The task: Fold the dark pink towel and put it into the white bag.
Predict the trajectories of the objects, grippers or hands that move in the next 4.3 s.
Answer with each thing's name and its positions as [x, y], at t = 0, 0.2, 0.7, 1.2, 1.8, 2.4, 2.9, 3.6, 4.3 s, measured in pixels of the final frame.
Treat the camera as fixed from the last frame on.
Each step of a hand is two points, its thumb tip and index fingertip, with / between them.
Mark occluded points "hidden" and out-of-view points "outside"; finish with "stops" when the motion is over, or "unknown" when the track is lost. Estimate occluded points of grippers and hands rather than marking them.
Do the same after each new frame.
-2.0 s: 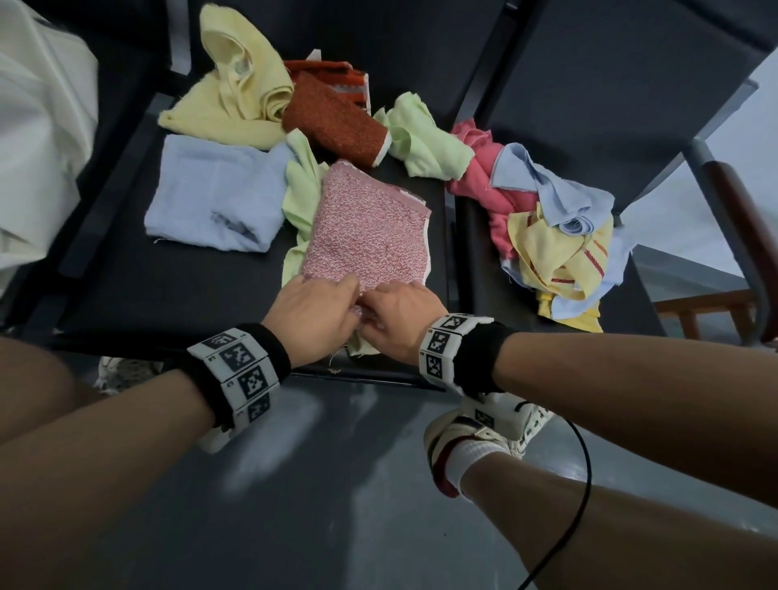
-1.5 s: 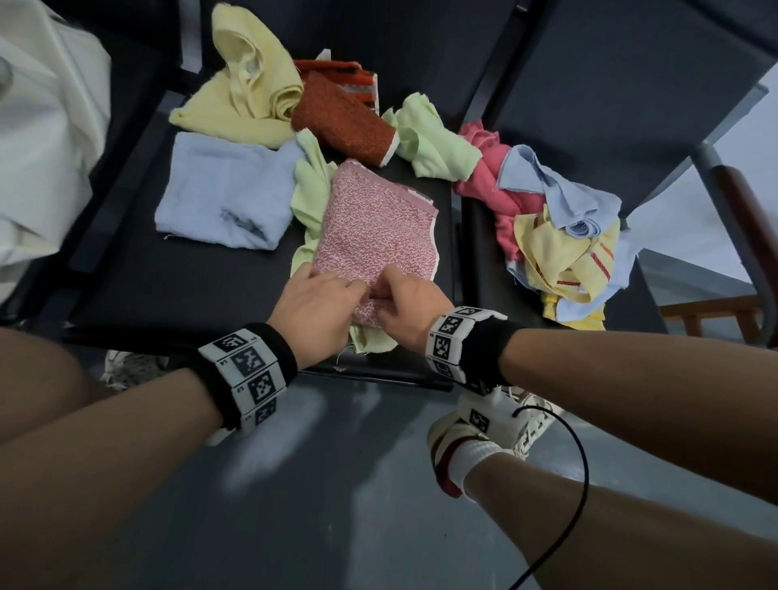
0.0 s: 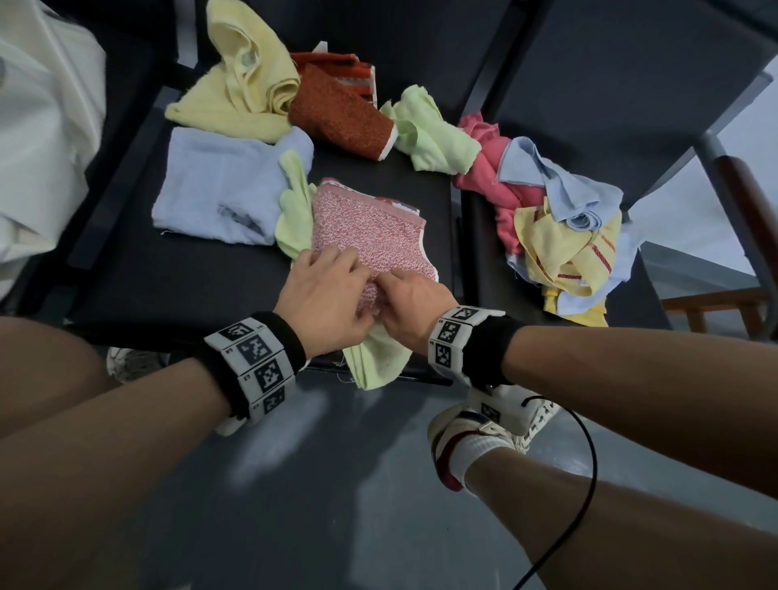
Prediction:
dark pink speckled towel: [371, 237] [369, 239] [368, 239] [371, 238] [376, 247] [375, 243] [376, 240] [380, 240] [392, 231]
left hand: [370, 308]/[359, 285] [366, 296]/[363, 275] [370, 280]/[368, 265] [358, 280]/[355, 248] [375, 269]/[352, 231] [357, 255]/[339, 229] [357, 239]/[338, 213] [350, 221]/[334, 214] [362, 239]/[353, 233]
right hand: [379, 298]/[377, 285] [377, 300]/[375, 279] [389, 299]/[386, 278] [395, 280]/[389, 262] [398, 287]/[398, 261] [403, 283]/[409, 257] [415, 258]/[415, 244] [417, 262]/[419, 249] [426, 229]/[434, 230]

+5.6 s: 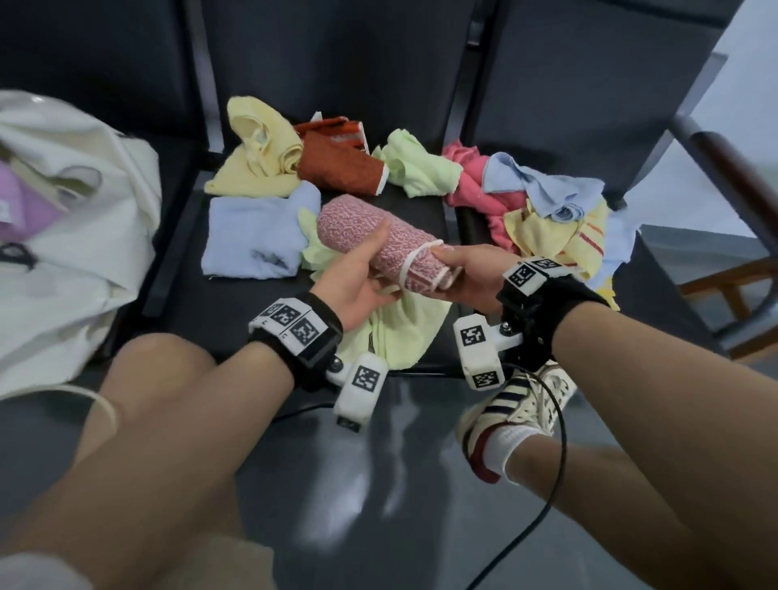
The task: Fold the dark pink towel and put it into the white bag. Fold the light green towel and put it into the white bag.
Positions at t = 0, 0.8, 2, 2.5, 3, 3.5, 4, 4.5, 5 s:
dark pink speckled towel: [387, 242] [141, 92] outside outside outside outside outside stops
light green towel: [395, 326] [395, 326] [395, 326] [395, 326] [395, 326] [395, 326] [395, 326] [395, 326] [368, 275]
white bag: [67, 237] [67, 237] [45, 286] [64, 281] [57, 272] [38, 251] [13, 250] stops
left hand: [390, 227]/[398, 238] [144, 64]/[153, 80] outside [16, 243]/outside outside outside [35, 169]/outside [271, 237]/[258, 202] [357, 301]/[350, 267]
right hand: [429, 253]/[424, 264] [206, 4]/[223, 91] outside [8, 172]/[6, 141] [13, 210]/[16, 182] outside [67, 159]/[57, 136] [321, 235]/[320, 206] [374, 283]/[373, 282]

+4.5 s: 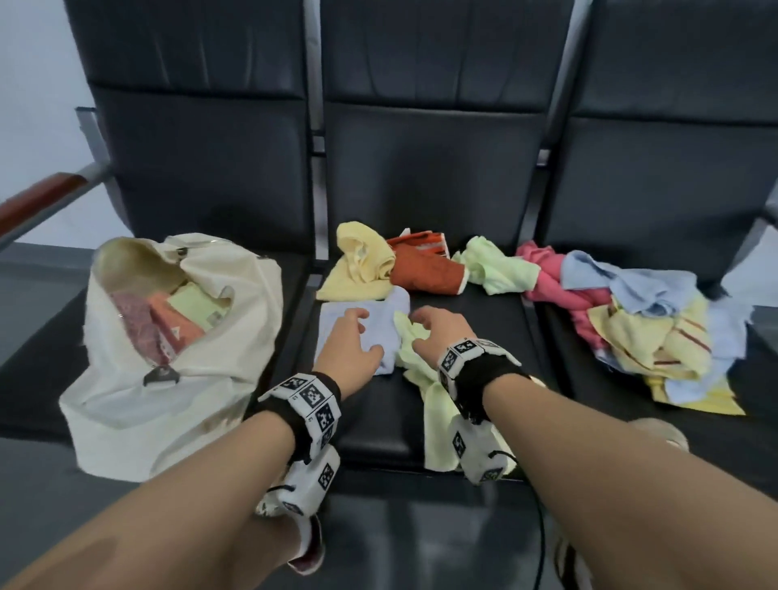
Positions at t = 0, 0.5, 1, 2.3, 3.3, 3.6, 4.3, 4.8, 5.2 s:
light green towel: [438, 401] [458, 378] [435, 385] [555, 281] [494, 282] [503, 256] [511, 275] [516, 318] [529, 307]
left hand: [379, 345]/[368, 314] [448, 400]/[438, 364] [419, 351]/[419, 358] [483, 211]/[457, 152] [409, 206]/[402, 200] [391, 161]/[395, 164] [453, 188]/[420, 199] [506, 126]/[518, 95] [534, 177]/[489, 119]
right hand: [420, 342]/[417, 315] [462, 381]/[460, 378] [436, 322]/[448, 328] [540, 95]/[524, 96] [551, 110]/[537, 144] [551, 134]/[556, 174] [605, 111]/[619, 149] [446, 275]/[444, 248] [465, 168]/[463, 183]

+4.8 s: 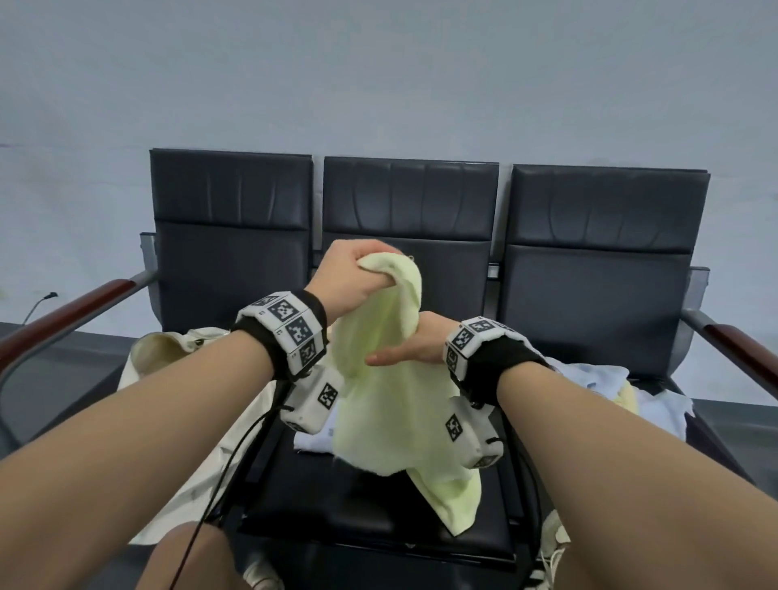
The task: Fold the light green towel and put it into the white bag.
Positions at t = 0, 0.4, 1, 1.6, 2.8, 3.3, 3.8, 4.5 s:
light green towel: [389, 389] [403, 383] [395, 415] [389, 387] [368, 338] [376, 385] [364, 358] [375, 362]
left hand: [399, 278]/[404, 263] [414, 306]/[399, 269] [413, 347]/[424, 350] [375, 301]/[395, 300] [332, 310]/[338, 307] [327, 312]/[309, 316] [310, 298]/[309, 301] [297, 302]/[296, 288]
right hand: [365, 363]/[375, 346] [378, 299]/[391, 303] [424, 271]/[429, 302] [406, 287]/[399, 323] [403, 282]/[421, 294] [424, 291]/[442, 309] [444, 309]/[444, 309] [454, 284]/[462, 294]

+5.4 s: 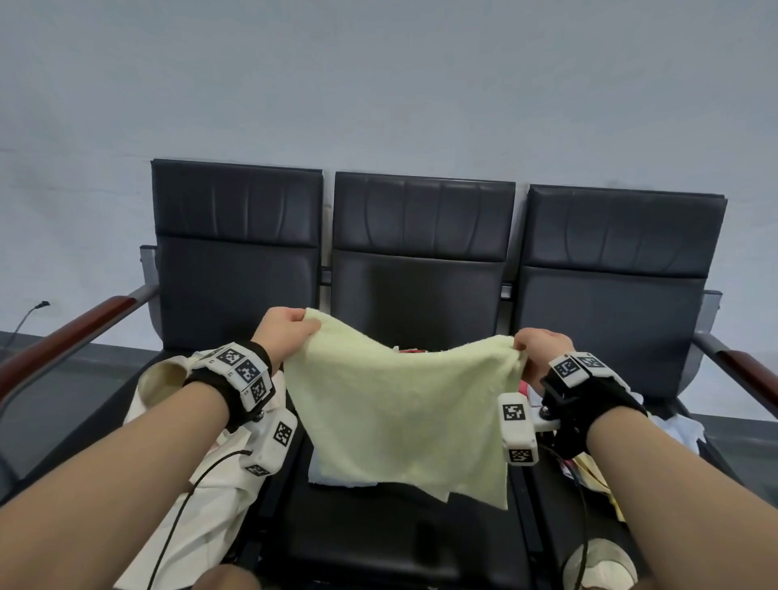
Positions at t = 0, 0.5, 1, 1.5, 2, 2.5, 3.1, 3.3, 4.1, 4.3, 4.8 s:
light green towel: [401, 414] [397, 400] [422, 394] [415, 404] [416, 322] [406, 428] [405, 478] [405, 481] [390, 485] stops
left hand: [316, 325]/[323, 327] [316, 322]/[308, 299] [310, 305]/[331, 300] [321, 315]/[323, 315] [326, 278]/[333, 272] [328, 444]/[331, 440] [320, 530]/[315, 540] [321, 518]/[319, 527] [323, 523]/[333, 515] [322, 524]/[333, 515] [330, 521]/[335, 518]
right hand: [516, 349]/[517, 342] [528, 344]/[531, 335] [549, 343]/[540, 329] [541, 319]/[528, 320] [520, 272]/[512, 267] [487, 431]/[491, 433] [484, 544]/[489, 556] [456, 525]/[462, 534] [371, 417]/[380, 425] [352, 405]/[370, 408] [371, 403]/[375, 404]

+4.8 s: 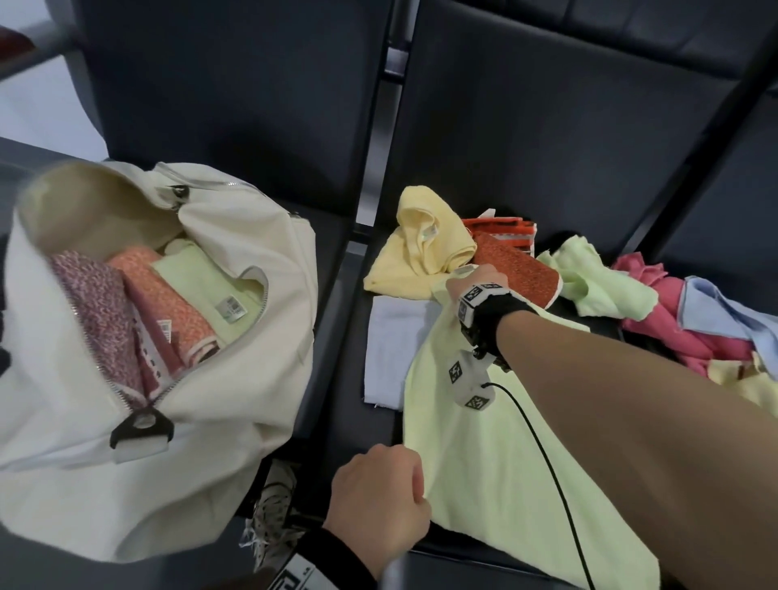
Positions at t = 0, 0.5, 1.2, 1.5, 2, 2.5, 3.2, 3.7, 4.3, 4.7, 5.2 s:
light green towel: [498, 438] [545, 444] [594, 448] [612, 458] [606, 454] [601, 459] [601, 449] [599, 450] [600, 448] stops
left hand: [418, 486]/[426, 482] [483, 504]/[479, 504] [618, 558]/[624, 554] [667, 589]/[684, 576] [635, 570]/[638, 542] [558, 578]/[566, 537] [552, 534]/[547, 528] [542, 539]/[549, 530] [535, 516]/[544, 514] [534, 501]/[542, 504] [555, 543]/[565, 531]
right hand: [459, 295]/[466, 297] [500, 278]/[502, 278] [608, 308]/[590, 313] unknown

